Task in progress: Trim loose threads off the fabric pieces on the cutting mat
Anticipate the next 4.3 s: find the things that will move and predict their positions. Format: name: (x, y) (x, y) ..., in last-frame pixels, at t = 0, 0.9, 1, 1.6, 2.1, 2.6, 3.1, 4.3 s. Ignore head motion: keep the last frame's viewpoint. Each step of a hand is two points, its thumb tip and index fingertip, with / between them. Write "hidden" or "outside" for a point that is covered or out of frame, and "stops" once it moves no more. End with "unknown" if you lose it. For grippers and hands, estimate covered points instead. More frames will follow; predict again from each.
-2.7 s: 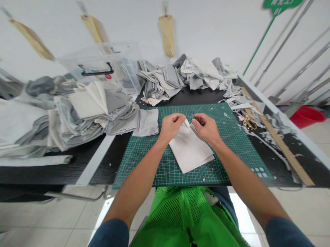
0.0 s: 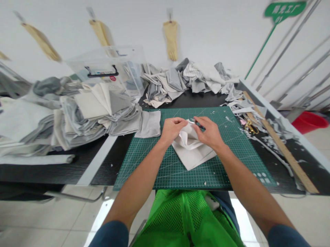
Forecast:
right hand: (194, 126)/(192, 119) (194, 126)/(192, 120) (194, 127)/(192, 120) (194, 126)/(191, 120) (194, 126)/(190, 124) (197, 124)/(193, 121) (195, 127)/(191, 125) (194, 130)/(191, 131)

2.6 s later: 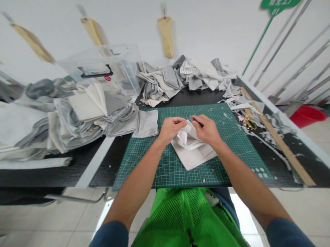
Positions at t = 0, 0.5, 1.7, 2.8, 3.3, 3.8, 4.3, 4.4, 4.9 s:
right hand: (193, 122)/(189, 119) (191, 125)/(188, 123) (191, 128)/(189, 129) stops

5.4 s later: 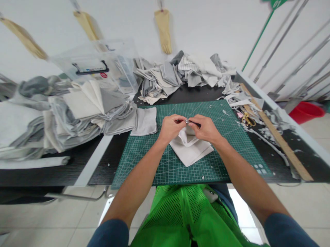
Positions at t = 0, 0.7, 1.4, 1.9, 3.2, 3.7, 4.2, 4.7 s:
small black thread snips: (195, 123) (195, 123) (198, 119) (207, 114) (204, 117) (200, 120) (189, 117) (163, 115)
folded white fabric piece: (190, 145) (190, 145) (191, 143) (195, 133) (188, 135) (188, 137) (174, 131) (150, 126)
left hand: (186, 122)/(188, 121) (186, 122)/(187, 121) (188, 122)/(187, 118) (178, 130)/(173, 123) (180, 114)/(177, 107) (177, 130)/(173, 129) (164, 124)/(168, 120) (152, 122)/(152, 118)
right hand: (190, 125)/(187, 126) (190, 124)/(188, 126) (190, 120)/(191, 122) (201, 113)/(202, 115) (198, 118)/(198, 121) (195, 126)/(197, 118) (186, 120)/(187, 115) (160, 119)/(160, 119)

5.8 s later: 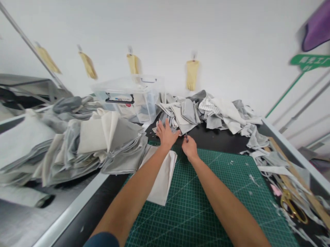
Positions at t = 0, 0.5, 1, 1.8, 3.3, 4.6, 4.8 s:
small black thread snips: (186, 139) (187, 129) (213, 140) hidden (215, 200) (226, 190) (226, 191)
folded gray fabric piece: hidden hidden (205, 143) (205, 176) (201, 195) (204, 198) (204, 198)
bunch of gray and cream fabric pieces: (178, 118) (178, 120) (200, 127) (206, 149) stops
left hand: (178, 131)/(167, 120) (180, 130)/(177, 125) (205, 144)/(203, 138) (224, 191)/(229, 177) unknown
right hand: (185, 139)/(182, 138) (185, 129)/(183, 128) (211, 140)/(208, 137) (225, 177)/(223, 183) (205, 205)/(204, 194) (217, 186)/(218, 186) (217, 188)/(216, 186)

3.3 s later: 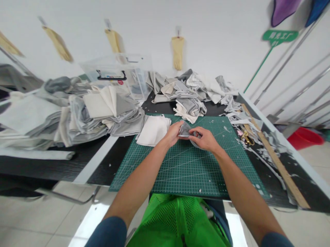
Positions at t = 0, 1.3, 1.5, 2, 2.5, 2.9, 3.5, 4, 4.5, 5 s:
small black thread snips: (196, 134) (204, 130) (203, 130) (204, 130) (205, 129) (205, 129) (207, 128) (198, 130) stops
folded gray fabric piece: (187, 133) (190, 137) (190, 138) (192, 139) (192, 142) (191, 144) stops
right hand: (190, 137)/(190, 133) (198, 127)/(199, 129) (198, 128)/(197, 130) (195, 130)/(196, 131) (195, 130)/(196, 130) (196, 129)/(196, 130) (198, 127)/(198, 127) (193, 132)/(192, 124) stops

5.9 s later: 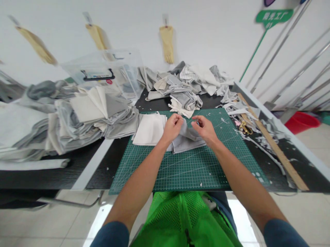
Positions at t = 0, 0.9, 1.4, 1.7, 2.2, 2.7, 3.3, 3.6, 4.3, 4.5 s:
small black thread snips: (199, 123) (206, 121) (190, 130) (188, 135) (189, 133) (200, 123) (211, 119) (206, 122) (198, 124) (197, 125)
folded gray fabric piece: (187, 139) (187, 136) (183, 140) (182, 141) (182, 140) (190, 137) (196, 133) (187, 136) stops
left hand: (184, 120)/(183, 122) (177, 129)/(177, 130) (181, 125)/(179, 130) (182, 134)/(180, 132) (179, 136)/(179, 133) (187, 131)/(187, 129) (189, 135)/(186, 135) (182, 121)/(181, 120) (189, 126)/(186, 123) (192, 130)/(190, 119)
right hand: (191, 123)/(191, 120) (200, 121)/(201, 122) (185, 132)/(184, 129) (181, 138)/(184, 138) (184, 135)/(184, 132) (195, 122)/(194, 124) (206, 115)/(203, 118) (198, 124)/(198, 127) (189, 125)/(188, 117) (187, 128)/(187, 119)

